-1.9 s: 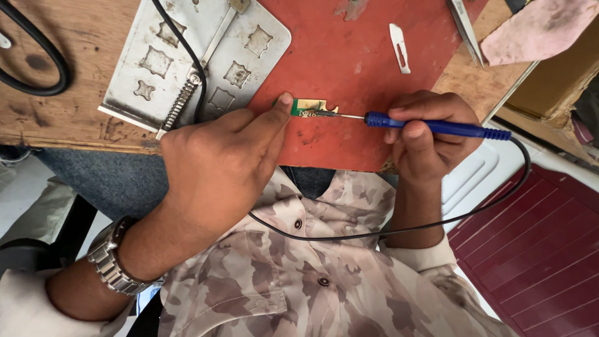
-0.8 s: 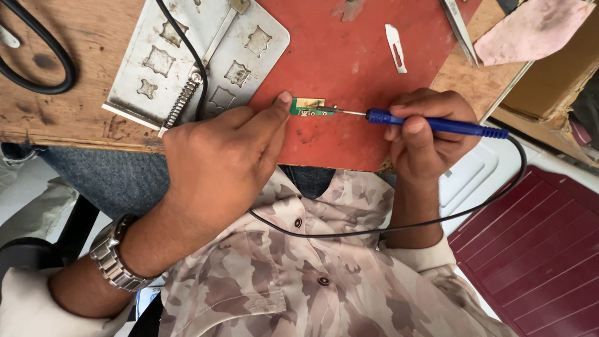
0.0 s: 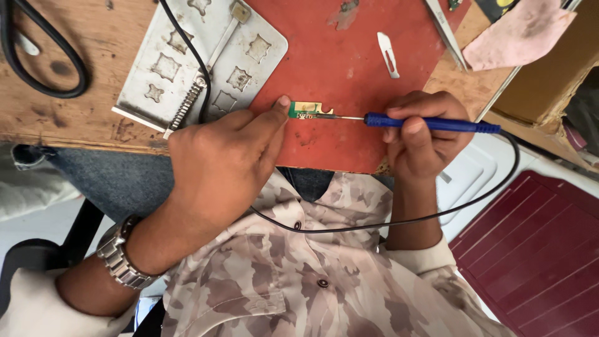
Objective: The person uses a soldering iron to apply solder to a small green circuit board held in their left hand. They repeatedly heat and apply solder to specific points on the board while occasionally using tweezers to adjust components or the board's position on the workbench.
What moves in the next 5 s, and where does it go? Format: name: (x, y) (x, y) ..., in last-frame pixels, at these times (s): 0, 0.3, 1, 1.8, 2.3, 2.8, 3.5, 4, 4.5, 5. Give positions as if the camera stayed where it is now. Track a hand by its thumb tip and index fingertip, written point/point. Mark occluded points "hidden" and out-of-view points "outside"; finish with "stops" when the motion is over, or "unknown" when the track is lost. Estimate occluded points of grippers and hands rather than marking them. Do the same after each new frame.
small green circuit board: (308, 110) (310, 116) (309, 124) stops
left hand: (281, 119)/(282, 108) (282, 127)/(283, 110) (280, 129)/(281, 115) (281, 130)/(282, 112) (281, 130)/(285, 102) (281, 134)/(285, 108) (283, 136)/(287, 106) (284, 132)/(284, 115) (288, 126)/(276, 128) (286, 126)/(275, 128)
right hand: (414, 122)/(404, 115) (407, 116)/(399, 113) (410, 116)/(401, 112) (411, 116)/(402, 111) (419, 110)/(409, 107) (414, 115)/(405, 109) (410, 114)/(400, 108) (411, 116)/(401, 110) (406, 111)/(398, 106) (404, 118)/(397, 110)

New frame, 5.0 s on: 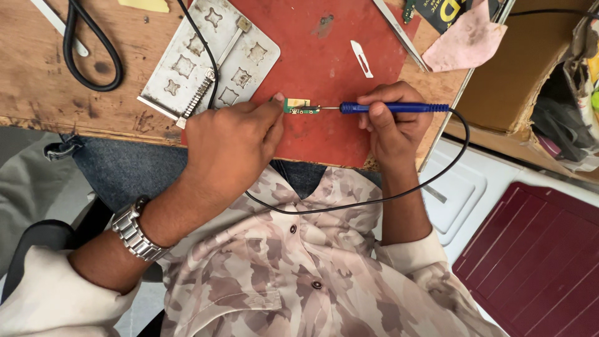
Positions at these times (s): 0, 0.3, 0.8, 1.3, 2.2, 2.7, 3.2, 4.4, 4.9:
blue soldering iron: (375, 108) (376, 108) (377, 107) (375, 108) (375, 108) (377, 108) (377, 108) outside outside
small green circuit board: (300, 107) (300, 106) (300, 107) (300, 106) (300, 106) (299, 106) (299, 107) (496, 270) outside
left hand: (282, 110)/(273, 114) (281, 112)/(277, 108) (282, 112)/(275, 109) (284, 110)/(274, 112) (278, 113)/(278, 101) (278, 113)/(278, 98) (276, 112)/(277, 97) outside outside
right hand: (376, 104)/(372, 102) (378, 102)/(371, 104) (380, 101)/(374, 103) (377, 102)/(374, 101) (376, 103)/(374, 102) (377, 103)/(376, 102) (377, 105)/(376, 102) (569, 302)/outside outside

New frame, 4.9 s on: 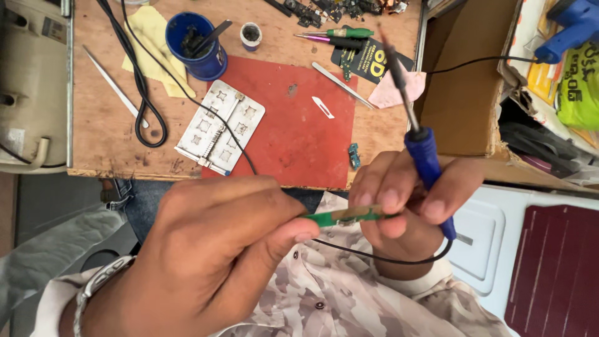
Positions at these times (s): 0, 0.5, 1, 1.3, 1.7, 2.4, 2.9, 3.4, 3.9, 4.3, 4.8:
blue soldering iron: (420, 146) (406, 148) (399, 146) (396, 142) (394, 139) (392, 131) (382, 126) (368, 134) (378, 142) (376, 134) (343, 160)
small green circuit board: (348, 216) (341, 219) (329, 220) (327, 219) (328, 221) (326, 199) (323, 187) (313, 192) (328, 203) (328, 196) (288, 141)
left hand: (305, 228)/(293, 227) (300, 240)/(274, 254) (298, 243)/(272, 250) (301, 242)/(278, 248) (308, 255)/(292, 242) (291, 219)/(264, 231) (299, 199)/(280, 189) (294, 202)/(290, 195) (286, 213)/(288, 226) (287, 204)/(290, 217) (275, 146)/(277, 157)
right hand: (392, 230)/(432, 204) (385, 232)/(418, 206) (377, 223)/(407, 206) (370, 217)/(404, 202) (367, 212)/(401, 195) (364, 204)/(385, 191) (354, 194)/(377, 181) (366, 198)/(375, 178) (377, 215)/(378, 186) (378, 210)/(377, 177) (342, 163)/(342, 152)

